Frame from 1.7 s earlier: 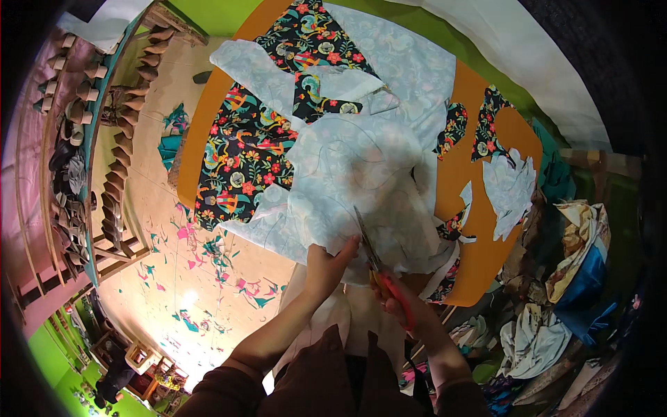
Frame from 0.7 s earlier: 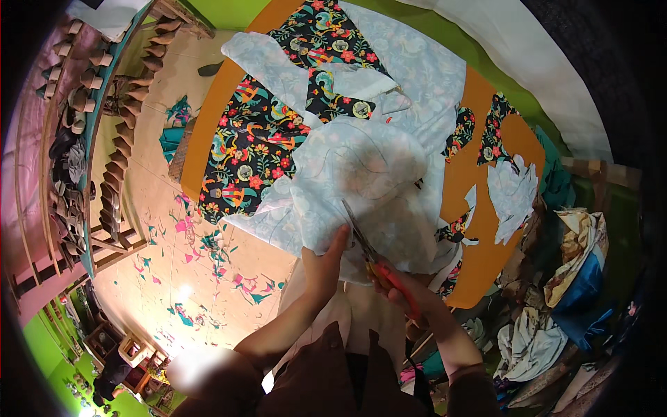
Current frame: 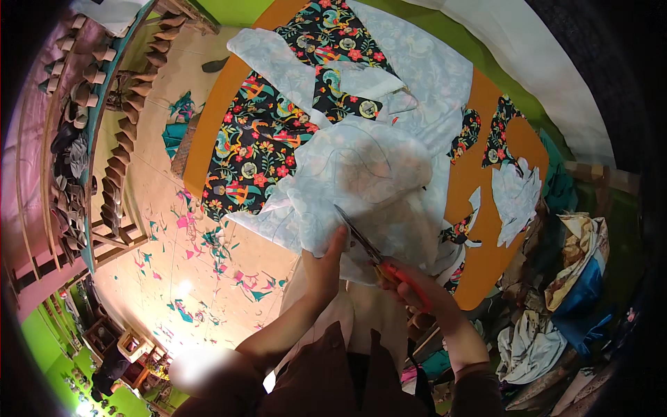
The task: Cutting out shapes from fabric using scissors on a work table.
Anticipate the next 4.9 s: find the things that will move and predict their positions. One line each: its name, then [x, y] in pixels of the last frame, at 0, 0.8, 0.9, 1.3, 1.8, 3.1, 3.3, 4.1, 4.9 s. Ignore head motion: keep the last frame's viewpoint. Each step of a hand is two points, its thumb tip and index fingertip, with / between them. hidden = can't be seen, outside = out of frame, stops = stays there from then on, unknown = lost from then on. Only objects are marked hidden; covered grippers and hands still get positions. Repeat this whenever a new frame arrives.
scissors with red and yellow handles: [374, 256] [373, 254] [373, 254] [371, 250] [374, 250] [368, 237] [368, 236] [355, 236] [352, 233]
large floral fabric with pale blue reverse: [362, 175] [361, 176] [361, 176] [362, 178] [357, 183] [363, 187] [360, 187] [353, 184] [359, 194]
left hand: [343, 229]/[338, 225] [347, 234]/[337, 226] [347, 235]/[338, 227] [350, 241]/[343, 236] [323, 232]/[296, 218] [328, 228]/[293, 221] [315, 223]/[305, 216] [305, 219]/[307, 222] [307, 235]/[309, 239]
right hand: [413, 287]/[371, 262] [418, 278]/[370, 261] [414, 278]/[370, 263] [414, 270]/[368, 258] [400, 271]/[372, 257] [390, 251]/[362, 244] [386, 256]/[364, 242] [390, 257]/[349, 243] [393, 242]/[349, 250]

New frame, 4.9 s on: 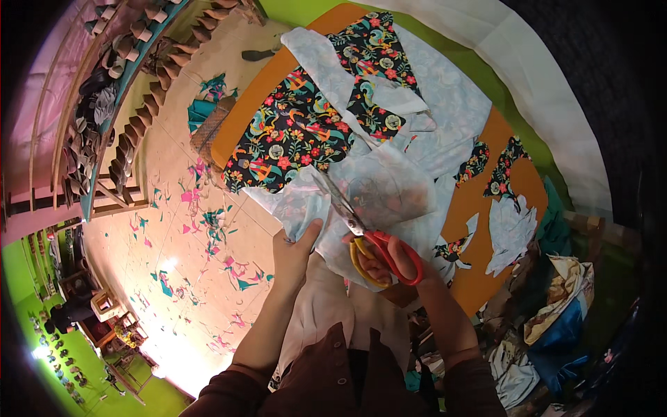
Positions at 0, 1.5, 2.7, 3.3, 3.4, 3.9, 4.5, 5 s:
scissors with red and yellow handles: [356, 226] [534, 259] [550, 318] [555, 320] [556, 318] [553, 312] [549, 324] [544, 319]
large floral fabric with pale blue reverse: [373, 186] [455, 282] stops
small pale blue fabric piece: [301, 203] [490, 252] [605, 293] [608, 289] [607, 288] [606, 285] [604, 277] [602, 283]
left hand: [315, 220]/[315, 225] [483, 246]/[486, 241] [599, 313]/[606, 286] [604, 307]/[611, 283] [604, 304]/[611, 282] [604, 304]/[605, 281] [599, 300]/[602, 275] [597, 305]/[600, 284]
right hand: [392, 239]/[349, 243] [504, 281]/[519, 248] [524, 368]/[539, 290] [514, 372]/[553, 293] [514, 369]/[553, 294] [531, 346]/[545, 293] [519, 377]/[539, 297] [513, 352]/[540, 299]

